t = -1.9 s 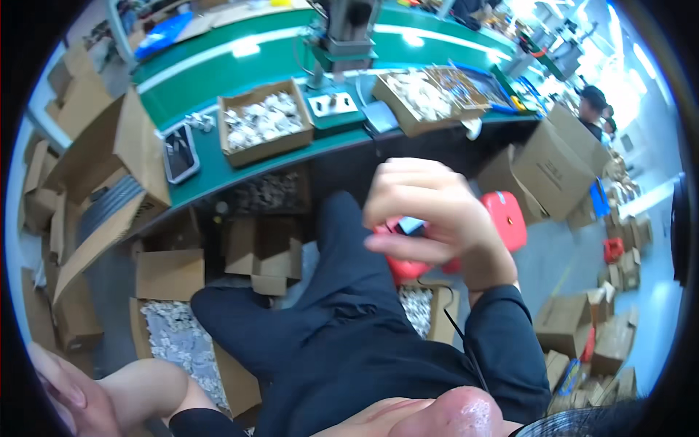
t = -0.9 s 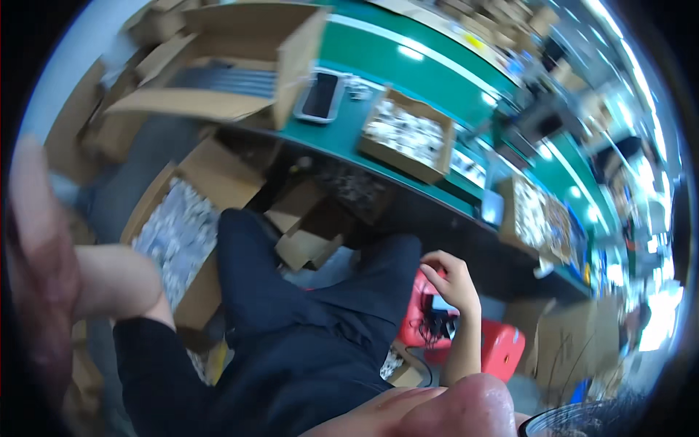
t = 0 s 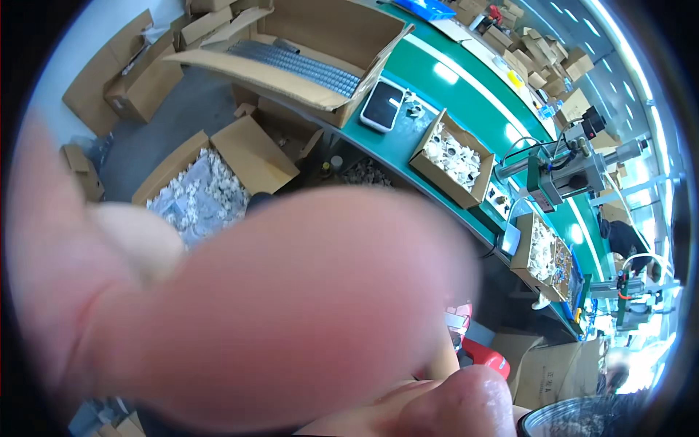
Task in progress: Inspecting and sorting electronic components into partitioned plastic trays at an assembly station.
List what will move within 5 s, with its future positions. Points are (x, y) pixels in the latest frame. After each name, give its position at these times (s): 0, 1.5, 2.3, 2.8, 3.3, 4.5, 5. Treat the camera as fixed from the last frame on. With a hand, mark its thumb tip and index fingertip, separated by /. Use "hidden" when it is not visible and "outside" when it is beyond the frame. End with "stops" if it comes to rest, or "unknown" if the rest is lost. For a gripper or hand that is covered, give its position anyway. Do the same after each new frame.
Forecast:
left hand: outside (241, 222)/(246, 193) (442, 416)/(455, 419) (450, 427)/(449, 425) (401, 361)/(400, 367) (284, 315)/(265, 316) (276, 319)/(259, 327)
right hand: (416, 262)/(419, 267) (412, 280)/(414, 278) (366, 410)/(362, 414) (503, 379)/(510, 352) (475, 291)/(466, 274) (387, 332)/(390, 346) (375, 319)/(370, 325)

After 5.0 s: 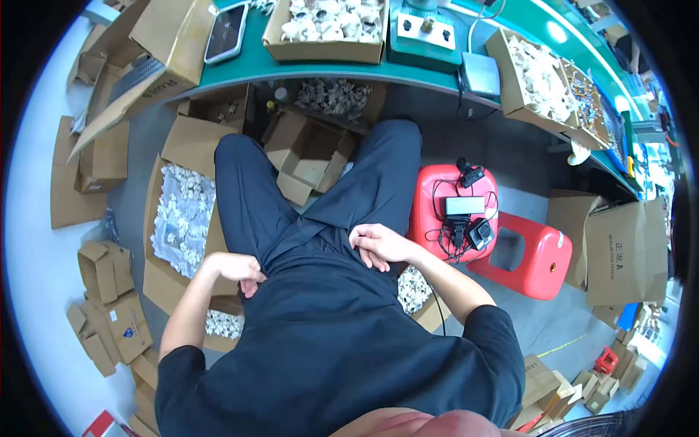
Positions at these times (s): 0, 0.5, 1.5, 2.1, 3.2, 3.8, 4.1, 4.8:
stack of dark metal rings: (104, 71) (104, 71) hidden hidden (140, 70) (105, 66) (94, 106) (299, 158)
left hand: (263, 280)/(252, 294) (140, 121)/(160, 115) (156, 53)/(145, 54) (154, 52)/(152, 55) (134, 60)/(140, 65) (98, 58)/(110, 49) (74, 101)/(110, 80) (306, 161)/(325, 163)
right hand: (357, 240)/(356, 249) (369, 230)/(363, 240) (356, 189)/(348, 203) (364, 208)/(354, 220) (361, 210)/(351, 220) (358, 211)/(347, 220) (355, 211)/(348, 218) (323, 170)/(310, 137)

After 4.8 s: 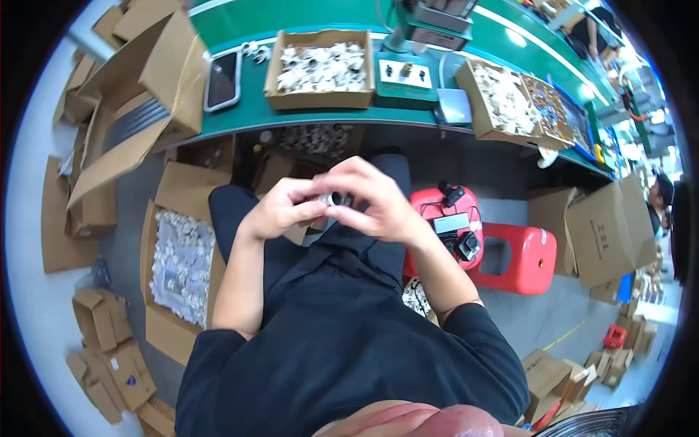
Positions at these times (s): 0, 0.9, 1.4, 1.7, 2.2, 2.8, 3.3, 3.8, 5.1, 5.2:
stack of dark metal rings: (324, 202) (351, 223) (326, 227) (323, 225) (323, 224) (329, 221) (329, 219) hidden (298, 226) (299, 233)
dark metal ring: (337, 199) (409, 66) (409, 69) (409, 69) (409, 69) (409, 69) (409, 69) (407, 72) hidden hidden
white plastic fan impeller: hidden hidden (500, 91) (481, 70) (417, 62) (422, 65) (420, 70) (425, 68) hidden hidden
left hand: (322, 204)/(335, 204) (351, 222)/(354, 229) (327, 227)/(331, 233) (325, 224)/(330, 230) (327, 224)/(332, 230) (332, 222)/(333, 229) (331, 218)/(332, 225) (327, 218)/(329, 223) (305, 212)/(316, 221) (308, 218)/(317, 227)
right hand: (336, 210)/(324, 182) (415, 67)/(423, 61) (492, 90)/(502, 87) (478, 74)/(489, 69) (422, 70)/(422, 59) (424, 83)/(425, 61) (443, 66)/(442, 60) (417, 72)/(428, 61) (392, 81)/(401, 72) (398, 69)/(409, 62)

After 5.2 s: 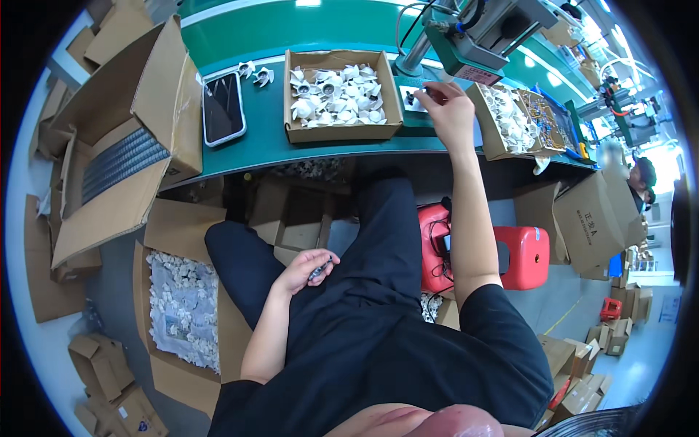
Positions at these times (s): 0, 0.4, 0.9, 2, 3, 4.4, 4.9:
stack of dark metal rings: (319, 270) (318, 267) (326, 263) (330, 261) (327, 262) (324, 256) (320, 260)
white plastic fan impeller: hidden hidden hidden (444, 78) (437, 91) (451, 87) hidden
right hand: (417, 96)/(425, 87) (423, 94)/(434, 89) (489, 97)/(487, 87) (444, 87)/(449, 82) (440, 106)/(439, 93) (441, 98)/(454, 85) (330, 220)/(321, 205)

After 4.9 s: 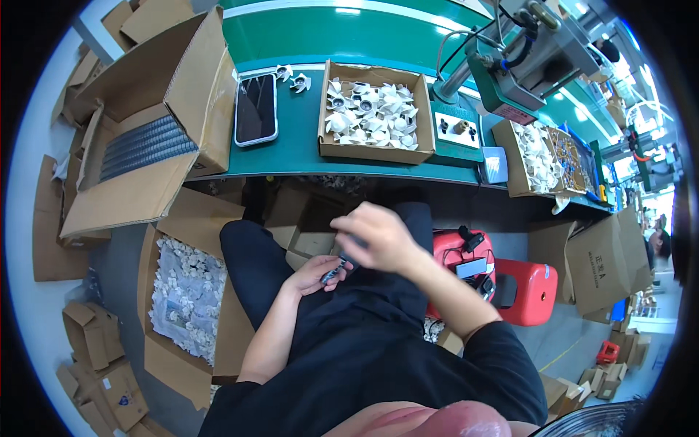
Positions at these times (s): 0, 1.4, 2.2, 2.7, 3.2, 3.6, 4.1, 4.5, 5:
dark metal ring: (345, 260) (461, 125) (461, 125) (461, 125) (461, 125) (461, 125) hidden hidden hidden
white plastic fan impeller: hidden hidden (477, 119) (469, 119) (467, 122) (470, 120) (470, 121) (441, 123) hidden
left hand: (336, 257)/(347, 267) (346, 258)/(350, 269) (351, 263)/(353, 272) (353, 263)/(355, 273) (358, 264)/(358, 274) (354, 265)/(353, 274) (353, 255)/(353, 268) (351, 253)/(351, 265) (349, 260)/(357, 270)
right hand: (349, 238)/(343, 221) (529, 147)/(537, 139) (475, 128)/(484, 116) (472, 127)/(471, 116) (465, 131)/(467, 117) (505, 116)/(498, 112) (468, 128)/(474, 112) (434, 136)/(445, 112) (352, 262)/(345, 244)

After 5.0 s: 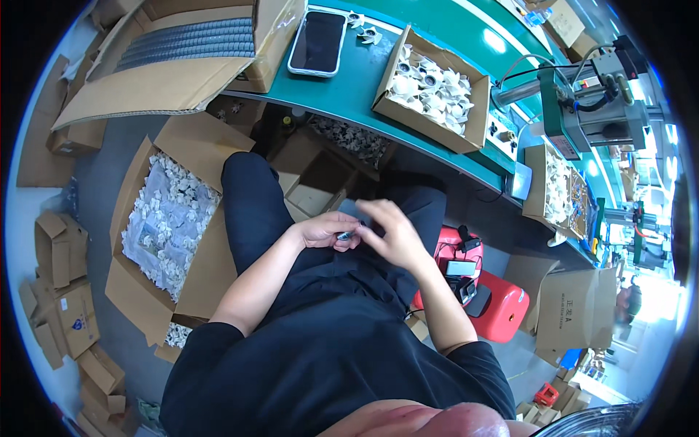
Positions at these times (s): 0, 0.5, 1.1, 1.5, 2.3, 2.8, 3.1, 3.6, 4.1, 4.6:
stack of dark metal rings: (343, 235) (341, 237) (339, 235) (343, 233) (341, 236) (344, 234) (344, 236) (340, 233) (350, 218) (350, 217)
dark metal ring: (362, 226) (507, 137) (505, 133) (505, 133) (505, 133) (505, 133) (505, 133) hidden hidden hidden
white plastic fan impeller: hidden hidden hidden (557, 164) (516, 133) (514, 132) (514, 132) (517, 132) (525, 137) hidden
left hand: (357, 224)/(361, 237) (352, 227)/(360, 241) (353, 225)/(357, 236) (357, 224)/(362, 234) (358, 226)/(361, 237) (358, 225)/(361, 236) (359, 228)/(362, 238) (356, 224)/(359, 234) (355, 221)/(360, 221) (354, 209)/(358, 209)
right hand: (365, 227)/(364, 207) (500, 144)/(509, 140) (554, 162)/(560, 152) (554, 166)/(556, 155) (513, 141)/(521, 131) (513, 139)/(516, 128) (511, 145)/(515, 132) (536, 137)/(532, 131) (533, 142)/(540, 136) (457, 151)/(469, 139)

